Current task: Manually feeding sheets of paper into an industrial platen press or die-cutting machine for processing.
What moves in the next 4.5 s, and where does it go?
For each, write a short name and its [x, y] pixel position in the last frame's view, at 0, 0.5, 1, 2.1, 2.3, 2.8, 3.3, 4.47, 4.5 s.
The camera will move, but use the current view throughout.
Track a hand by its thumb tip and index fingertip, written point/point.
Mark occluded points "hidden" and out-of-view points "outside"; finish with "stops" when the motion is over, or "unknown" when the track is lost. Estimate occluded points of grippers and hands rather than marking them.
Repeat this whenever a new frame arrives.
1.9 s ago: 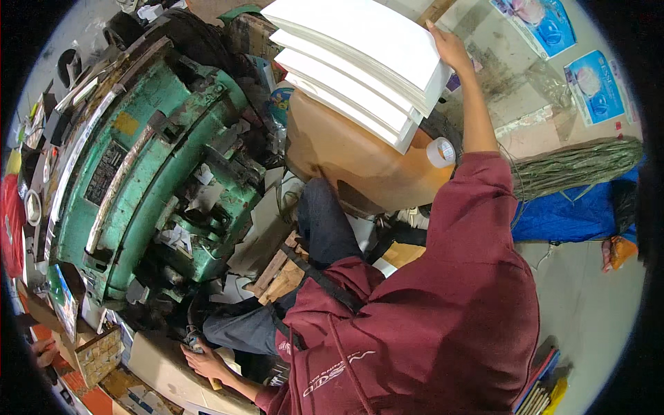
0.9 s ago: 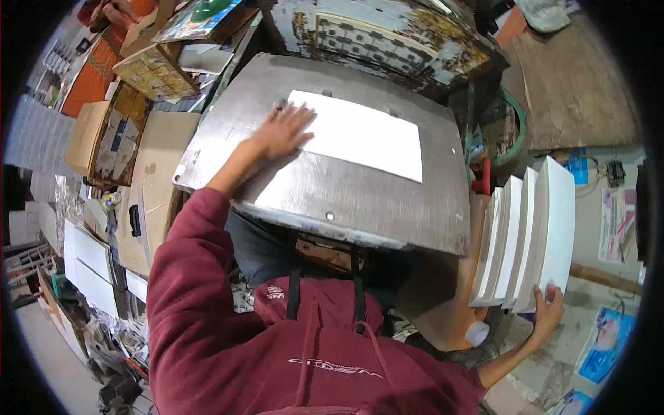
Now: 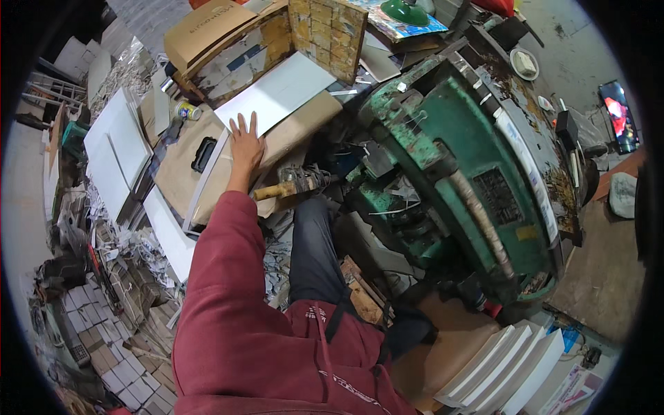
white paperboard sheet: [537, 373] [537, 373] [537, 373] [479, 278] [502, 294] [504, 327] [509, 335] [448, 227] [449, 226]
left hand: [262, 137]/[257, 111] [272, 133]/[250, 115] [273, 118]/[262, 91] [215, 60]/[209, 58] [214, 61]/[207, 61] [272, 103]/[261, 89] [286, 119]/[270, 106] [247, 146]/[220, 137] [247, 147]/[219, 138]
right hand: [498, 409]/[503, 410] outside outside [510, 358]/[507, 347] [516, 385]/[517, 369] [522, 400]/[523, 390] [527, 406]/[530, 402] [477, 299]/[479, 290] [479, 296]/[482, 287]

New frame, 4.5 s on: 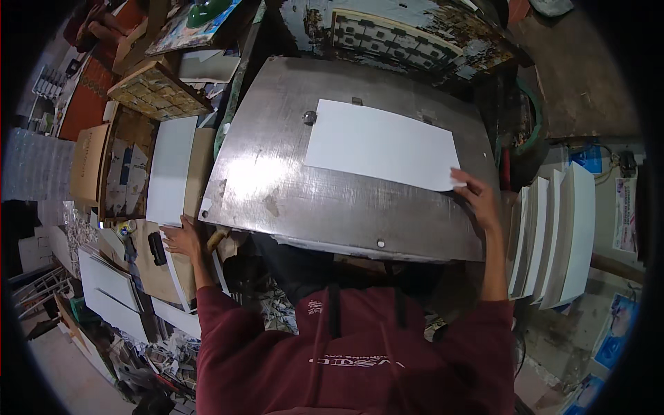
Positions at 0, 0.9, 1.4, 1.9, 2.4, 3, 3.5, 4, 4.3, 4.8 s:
white paperboard sheet: [383, 143] hidden hidden hidden [400, 147] [156, 161] [164, 170] [169, 173] stops
white paperboard sheet: [579, 233] [579, 233] [579, 233] [579, 233] [580, 191] [490, 136] [506, 193] [440, 227] [461, 216] [524, 153]
left hand: [182, 216]/[159, 227] [209, 193]/[189, 185] [299, 230]/[286, 217] [341, 240]/[337, 224] [363, 180]/[349, 132] [162, 249]/[150, 213] [179, 210]/[166, 196] [230, 186]/[204, 160] [357, 214]/[358, 124] [375, 122]/[390, 116]
right hand: [458, 188]/[456, 176] [561, 284]/[571, 294] [560, 291]/[568, 285] [562, 290]/[568, 290] [587, 281]/[591, 269] [553, 219]/[555, 206] [582, 266]/[587, 257] [525, 244]/[521, 239] [559, 238]/[549, 236] [569, 227]/[571, 210]

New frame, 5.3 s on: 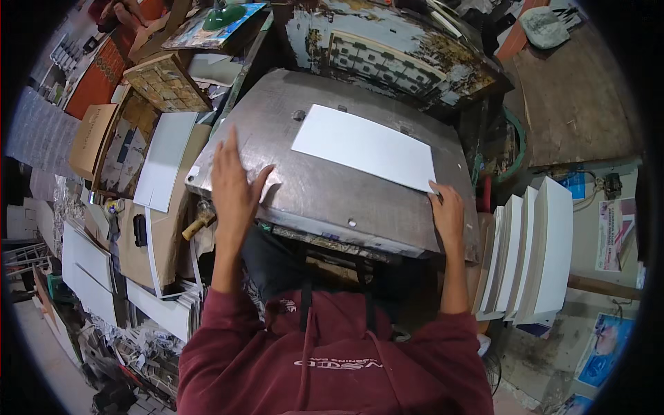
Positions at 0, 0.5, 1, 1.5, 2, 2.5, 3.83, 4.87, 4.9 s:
white paperboard sheet: [365, 145] hidden hidden hidden [399, 128] [369, 196] [165, 159] stops
white paperboard sheet: [555, 247] [555, 247] [555, 247] [555, 247] [555, 247] [555, 247] [559, 247] [376, 159] [369, 158]
left hand: [266, 168]/[233, 132] [176, 206]/[159, 218] [170, 206]/[154, 216] [213, 136]/[198, 117] [351, 107]/[356, 70] [312, 220]/[323, 176] [199, 182]/[176, 170] [253, 230]/[234, 223] [253, 231]/[234, 223]
right hand: [436, 194]/[436, 182] [488, 133]/[495, 113] [539, 300]/[553, 303] [538, 306]/[547, 303] [540, 300]/[544, 295] [538, 306]/[544, 302] [572, 315]/[576, 307] [436, 211]/[433, 202] [432, 209]/[427, 200]

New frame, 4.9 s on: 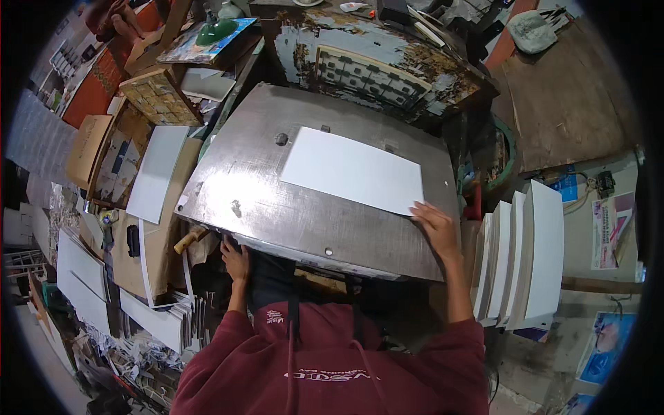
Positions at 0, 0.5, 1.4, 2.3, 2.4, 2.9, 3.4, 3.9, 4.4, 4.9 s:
white paperboard sheet: [354, 170] [370, 130] hidden [362, 138] [340, 172] [236, 226] [151, 161] [158, 170] stops
white paperboard sheet: [546, 249] [546, 249] [546, 249] [478, 155] [404, 161] [353, 150] hidden hidden hidden [364, 141]
white paperboard sheet: hidden hidden hidden [546, 245] [546, 245] [546, 245] [546, 245] [546, 245] [546, 245] [549, 199]
left hand: [243, 243]/[225, 236] [244, 240]/[223, 229] [254, 237]/[233, 221] [328, 154]/[319, 125] [313, 211]/[306, 164] [147, 265]/[143, 242] [152, 219]/[146, 194] [169, 198]/[149, 199] [228, 147]/[220, 122] [336, 151]/[328, 123]
right hand: [418, 219]/[413, 210] [500, 232]/[510, 215] [528, 313]/[531, 312] [519, 228]/[518, 219] [474, 226]/[472, 217] [421, 186]/[430, 167] [547, 247]/[561, 240] [531, 306]/[546, 305] [533, 311]/[542, 308] [567, 289]/[571, 275]

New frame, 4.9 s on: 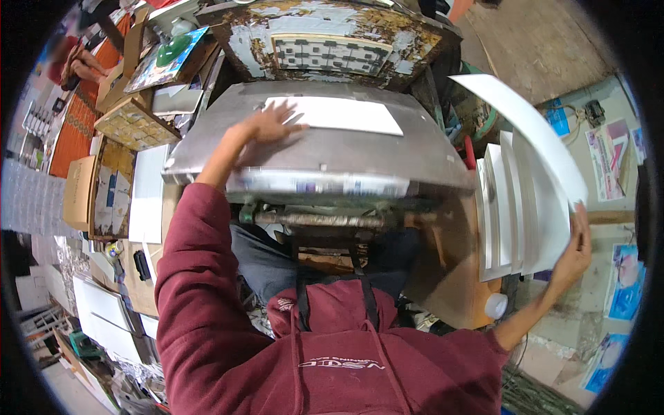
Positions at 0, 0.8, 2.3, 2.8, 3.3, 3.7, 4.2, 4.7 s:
white paperboard sheet: [334, 114] [132, 182] [147, 194] [147, 194] [147, 194] hidden hidden hidden
white paperboard sheet: [534, 130] [325, 101] hidden [323, 139] [214, 201] [127, 186] [138, 193] [146, 193]
white paperboard sheet: [552, 223] [552, 223] [552, 223] [486, 137] [324, 112] hidden hidden hidden
left hand: [307, 129]/[295, 105] [135, 262]/[123, 228] [161, 208]/[145, 224] [299, 175]/[284, 137] [159, 275]/[158, 238] [150, 237]/[140, 215] [160, 231]/[147, 222] [163, 221]/[139, 233]
right hand: [575, 222]/[577, 206] [416, 105]/[411, 89] [551, 250]/[554, 247] [555, 213]/[553, 196] [397, 132]/[390, 118] [507, 108]/[506, 88] [542, 244]/[558, 246] [546, 247]/[553, 246]

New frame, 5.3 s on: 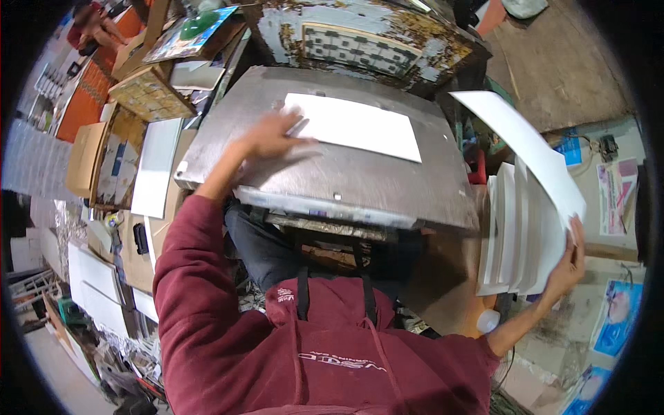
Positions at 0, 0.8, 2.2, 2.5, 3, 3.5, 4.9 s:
white paperboard sheet: [353, 124] [127, 160] [159, 166] [159, 166] [159, 166] hidden hidden
white paperboard sheet: [529, 150] hidden hidden [357, 115] [302, 209] [144, 154] [156, 167]
white paperboard sheet: [550, 228] [550, 228] [554, 207] [546, 162] [342, 129] hidden hidden
left hand: [307, 146]/[296, 109] [129, 231]/[110, 217] [248, 86]/[245, 57] [321, 126]/[314, 94] [220, 237]/[236, 209] [155, 205]/[143, 187] [263, 63]/[253, 38]
right hand: [568, 235]/[571, 220] [446, 65]/[452, 54] [552, 272]/[553, 267] [576, 245]/[581, 229] [415, 170]/[407, 158] [541, 169]/[553, 155] [572, 265]/[574, 259]

